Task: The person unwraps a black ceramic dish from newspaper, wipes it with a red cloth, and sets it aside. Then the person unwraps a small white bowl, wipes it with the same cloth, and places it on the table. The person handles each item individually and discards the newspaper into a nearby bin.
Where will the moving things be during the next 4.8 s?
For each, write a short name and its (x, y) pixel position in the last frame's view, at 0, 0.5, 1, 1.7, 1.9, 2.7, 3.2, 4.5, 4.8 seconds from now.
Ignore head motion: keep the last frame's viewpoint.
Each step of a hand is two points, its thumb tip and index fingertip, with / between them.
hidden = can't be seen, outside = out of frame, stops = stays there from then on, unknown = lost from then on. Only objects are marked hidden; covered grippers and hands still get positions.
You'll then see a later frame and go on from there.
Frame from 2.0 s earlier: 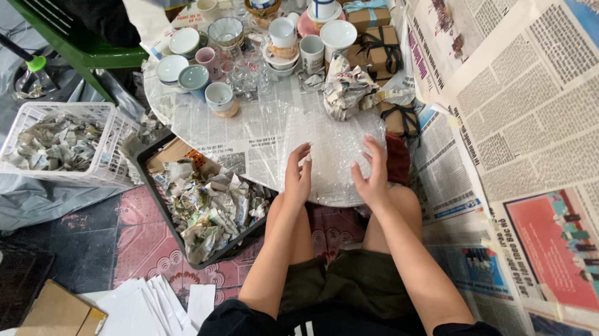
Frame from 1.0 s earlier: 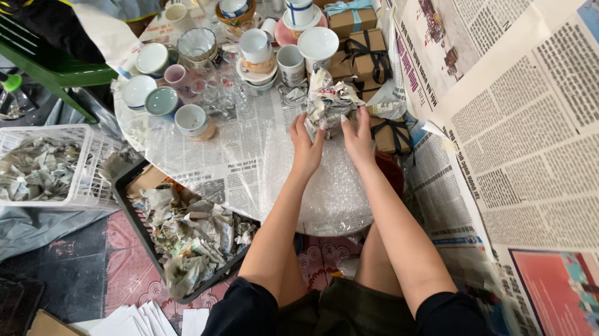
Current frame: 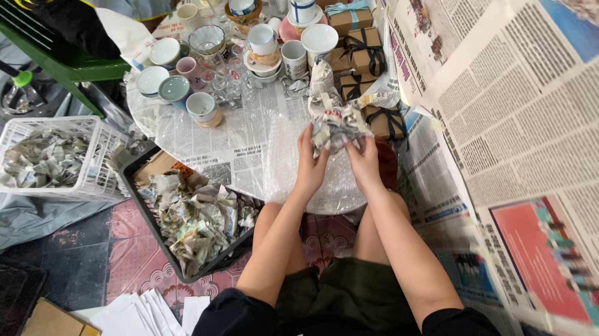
crumpled newspaper wrapping with red lettering: (338, 127) (333, 169) (333, 171) (331, 160) (330, 163) (339, 160) (333, 159) (326, 158) (325, 166)
left hand: (328, 145)/(310, 120) (326, 176)/(305, 146) (322, 180)/(303, 154) (317, 174)/(306, 150) (316, 175)/(308, 151) (316, 173)/(311, 154) (305, 167)/(298, 159) (310, 164)/(291, 149) (306, 164)/(300, 159)
right hand: (344, 135)/(351, 121) (334, 179)/(360, 140) (335, 185)/(363, 153) (338, 178)/(348, 151) (334, 179)/(349, 153) (357, 166)/(365, 149) (365, 160)/(361, 152) (324, 182)/(333, 164) (328, 188)/(336, 189)

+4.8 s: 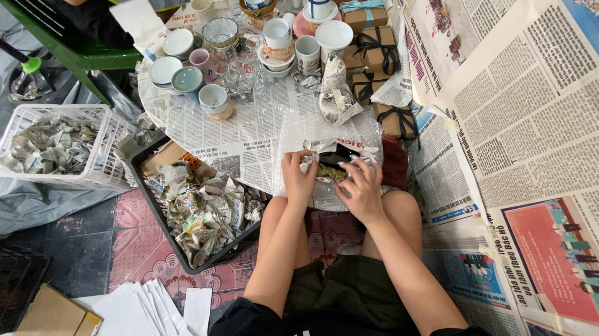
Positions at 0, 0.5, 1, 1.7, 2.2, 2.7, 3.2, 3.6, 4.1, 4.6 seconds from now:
crumpled newspaper wrapping with red lettering: (335, 163) (343, 156) (339, 161) (339, 177) (337, 179) (335, 172) (287, 138) (304, 140) (343, 156) (348, 170)
black ceramic dish: (337, 156) (342, 161) (339, 166) (337, 159) (337, 161) (344, 161) (351, 154) (346, 158) hidden hidden
left hand: (315, 161)/(309, 155) (333, 176)/(337, 167) (328, 167)/(319, 154) (326, 179)/(313, 148) (317, 169)/(318, 148) (319, 166)/(313, 149) (279, 151)/(269, 145) (288, 151)/(277, 144) (315, 164)/(293, 147) (325, 170)/(306, 141)
right hand: (337, 186)/(345, 187) (334, 194)/(338, 180) (352, 175)/(354, 163) (344, 181)/(362, 138) (348, 154)/(359, 138) (367, 152)/(370, 146) (376, 151)/(379, 145) (366, 155)/(372, 150) (340, 172)/(344, 156) (352, 169)/(344, 166)

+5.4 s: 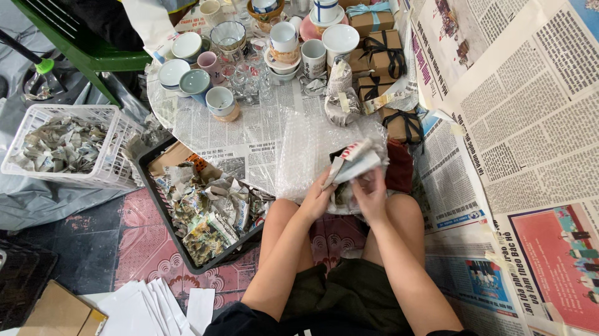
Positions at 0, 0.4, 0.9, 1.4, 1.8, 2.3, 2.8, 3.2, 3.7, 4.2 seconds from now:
crumpled newspaper wrapping with red lettering: (356, 166) (352, 166) (361, 166) (362, 170) (353, 176) (338, 191) (336, 176) (331, 177) (292, 189) (229, 215)
left hand: (338, 181)/(338, 157) (334, 183)/(329, 154) (338, 197)/(357, 170) (354, 208)/(364, 186) (346, 183)/(348, 178) (329, 173)/(340, 169) (328, 163)/(335, 157) (316, 158)/(331, 158) (295, 198)/(291, 187) (239, 217)/(218, 205)
right hand: (355, 176)/(362, 160) (361, 170)/(382, 155) (361, 159)/(371, 145) (357, 161)/(354, 148) (346, 171)/(347, 146) (341, 210)/(335, 192) (341, 192)/(356, 181) (335, 189)/(331, 186) (303, 201)/(305, 189) (242, 220)/(225, 215)

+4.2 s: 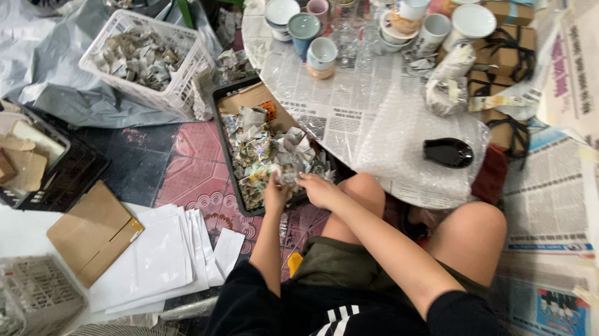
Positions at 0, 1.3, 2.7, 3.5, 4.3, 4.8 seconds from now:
black ceramic dish: (448, 152) (448, 152) (448, 152) (442, 157) (434, 146) (416, 155)
dark red cloth: (490, 175) (490, 175) (490, 175) (490, 175) (487, 178) (492, 162)
left hand: (296, 180)/(277, 163) (293, 179)/(294, 170) (308, 167)/(301, 154) (412, 176)/(416, 138) (409, 141)/(415, 129) (394, 132)/(428, 137)
right hand: (302, 184)/(286, 174) (291, 180)/(286, 178) (371, 163)/(367, 152) (428, 171)/(446, 158) (508, 170)/(513, 177) (546, 158)/(554, 150)

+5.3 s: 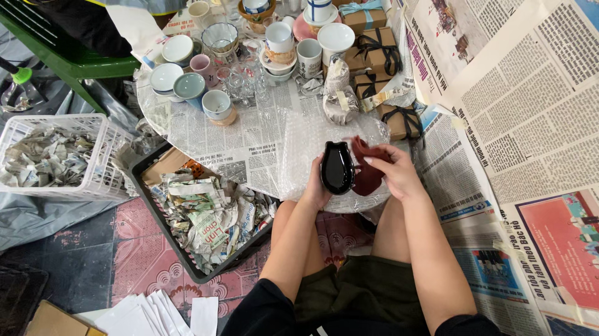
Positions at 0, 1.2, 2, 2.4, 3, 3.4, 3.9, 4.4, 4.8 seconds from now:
black ceramic dish: (337, 168) (343, 168) (336, 173) (335, 185) (345, 191) (356, 192) (355, 193) (354, 180) (363, 159)
dark red cloth: (368, 167) (363, 165) (354, 194) (351, 178) (358, 179) (361, 175) (359, 168) (364, 176) (374, 167)
left hand: (321, 153)/(347, 153) (336, 167)/(339, 151) (327, 181)/(327, 164) (335, 188)/(329, 170) (341, 187)/(343, 172) (352, 179)/(345, 157) (344, 174)/(340, 155) (345, 171)/(352, 155) (354, 163)/(348, 142)
right hand: (370, 160)/(370, 148) (358, 192)/(356, 184) (349, 207)/(344, 188) (355, 199)/(346, 182) (361, 199)/(361, 191) (367, 173)/(364, 151) (360, 169)/(363, 149) (360, 167)/(356, 149) (370, 168)/(367, 158)

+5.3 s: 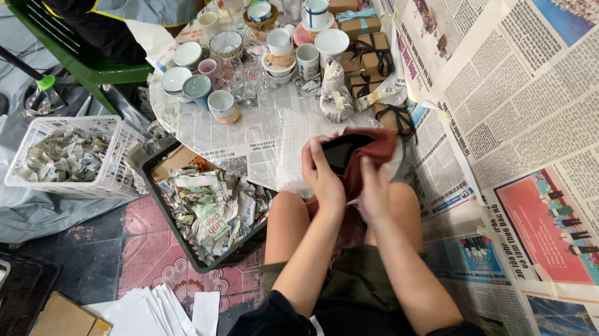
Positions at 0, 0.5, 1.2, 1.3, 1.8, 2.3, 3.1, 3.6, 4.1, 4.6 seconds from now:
black ceramic dish: (343, 154) (351, 160) (336, 159) (334, 161) (337, 166) (336, 172) (341, 171) (342, 177) (332, 179) (337, 187)
dark red cloth: (369, 157) (374, 153) (364, 171) (367, 166) (368, 155) (354, 161) (370, 160) (366, 161) (351, 173) (362, 168)
left hand: (318, 144)/(329, 140) (343, 157)/(344, 135) (313, 147)/(325, 134) (313, 155)/(321, 139) (318, 163)/(330, 153) (327, 158)/(330, 144) (323, 170)/(325, 166) (328, 174)/(334, 157) (318, 174)/(312, 161) (320, 177)/(324, 166)
right hand: (367, 159)/(361, 151) (373, 149)/(364, 145) (363, 160)/(355, 159) (365, 162)/(357, 157) (354, 163)/(353, 157) (346, 167)/(347, 163) (360, 163)/(364, 155) (357, 172)/(357, 165) (348, 185)/(348, 180) (358, 179)/(362, 160)

